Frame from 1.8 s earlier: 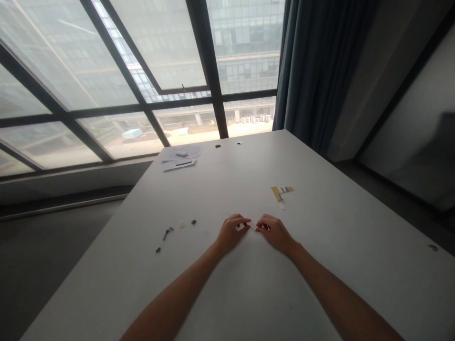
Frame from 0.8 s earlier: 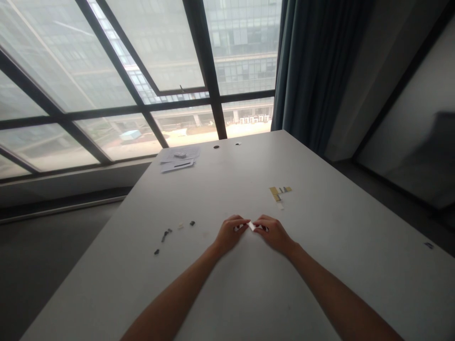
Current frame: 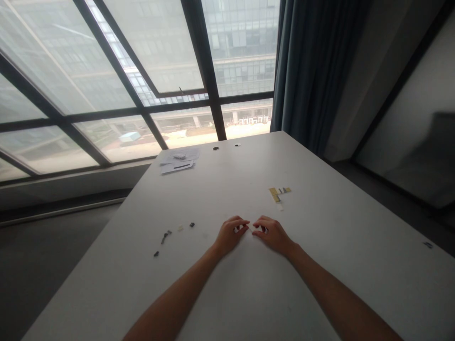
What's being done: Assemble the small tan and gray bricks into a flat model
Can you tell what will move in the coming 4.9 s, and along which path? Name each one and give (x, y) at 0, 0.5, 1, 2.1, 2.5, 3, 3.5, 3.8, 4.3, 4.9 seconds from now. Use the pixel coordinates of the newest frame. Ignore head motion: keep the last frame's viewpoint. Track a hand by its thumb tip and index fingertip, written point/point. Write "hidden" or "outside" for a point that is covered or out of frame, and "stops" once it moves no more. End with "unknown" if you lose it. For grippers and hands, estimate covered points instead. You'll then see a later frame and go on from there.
cream flat brick: (251, 227) (251, 228) (251, 227) (283, 199) (289, 198) (284, 206) stops
right hand: (254, 232)/(253, 229) (254, 231)/(254, 229) (254, 231)/(254, 229) (286, 201)/(285, 199) (291, 200)/(291, 200) (286, 208)/(286, 208) stops

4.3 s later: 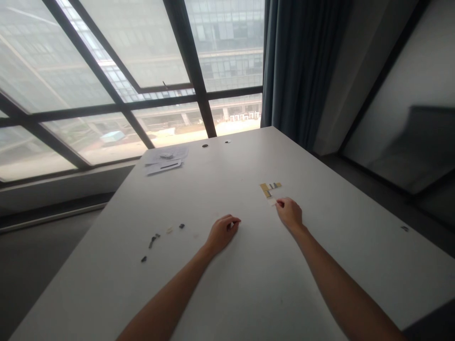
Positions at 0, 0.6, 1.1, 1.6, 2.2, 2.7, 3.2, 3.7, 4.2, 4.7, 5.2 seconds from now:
dark gray square brick: (181, 225) (181, 225) (181, 225) (181, 225) (181, 225) (181, 225) (181, 225) (181, 225) (181, 227) (216, 218) (245, 221)
left hand: (237, 224)/(241, 223) (237, 224)/(241, 224) (237, 223)/(241, 224) (236, 224)/(241, 224) (238, 226)/(243, 225) (238, 226)/(243, 225) (226, 221)/(231, 218) (179, 232)/(178, 228) (182, 229)/(180, 229) (215, 221)/(214, 218) (244, 226)/(245, 222)
right hand: (278, 204)/(277, 203) (278, 203)/(277, 204) (278, 203)/(277, 204) (276, 200)/(271, 203) (248, 229)/(247, 234) (249, 229)/(248, 233) (249, 229)/(248, 232) (249, 229)/(247, 233) (249, 228)/(248, 232) (248, 228)/(246, 231) (249, 225)/(244, 222)

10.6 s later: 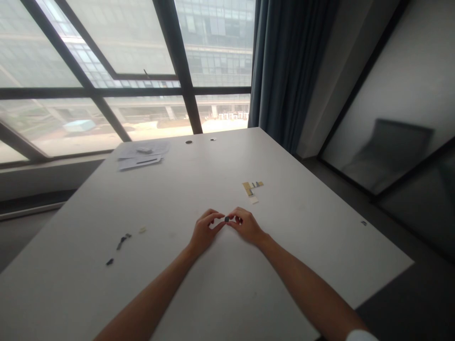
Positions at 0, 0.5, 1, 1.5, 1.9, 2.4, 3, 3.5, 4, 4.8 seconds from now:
dark gray square brick: (227, 219) (226, 218) (226, 219) (226, 218) (226, 219) (226, 219) (225, 218) (228, 215) (262, 181) (258, 190)
left hand: (224, 221)/(225, 218) (224, 221)/(225, 220) (225, 222)/(226, 220) (226, 223)/(225, 219) (224, 222)/(225, 219) (224, 223)/(225, 219) (225, 221)/(224, 219) (226, 223)/(224, 210) (220, 217)/(223, 210) (218, 218)/(219, 205)
right hand: (227, 223)/(227, 220) (228, 223)/(227, 221) (228, 222)/(229, 221) (228, 221)/(228, 221) (228, 222)/(227, 221) (228, 222)/(226, 220) (229, 220)/(228, 221) (232, 218)/(231, 219) (265, 184)/(265, 184) (261, 192)/(261, 192)

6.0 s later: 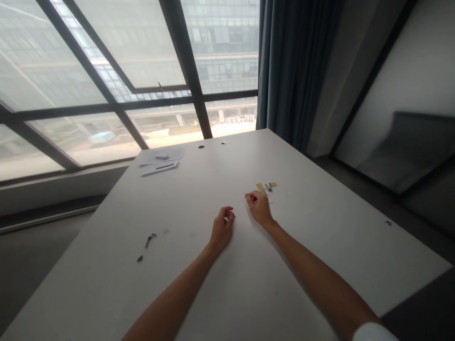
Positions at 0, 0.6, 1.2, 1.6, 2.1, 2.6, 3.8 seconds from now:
small tan brick: (166, 230) (166, 230) (166, 230) (166, 230) (166, 230) (165, 233) (236, 217)
left hand: (232, 214)/(233, 210) (233, 214)/(236, 219) (233, 216)/(236, 221) (223, 215)/(225, 215) (162, 237)/(161, 231) (166, 234)/(167, 230) (236, 221)/(236, 216)
right hand: (247, 195)/(246, 200) (239, 216)/(238, 219) stops

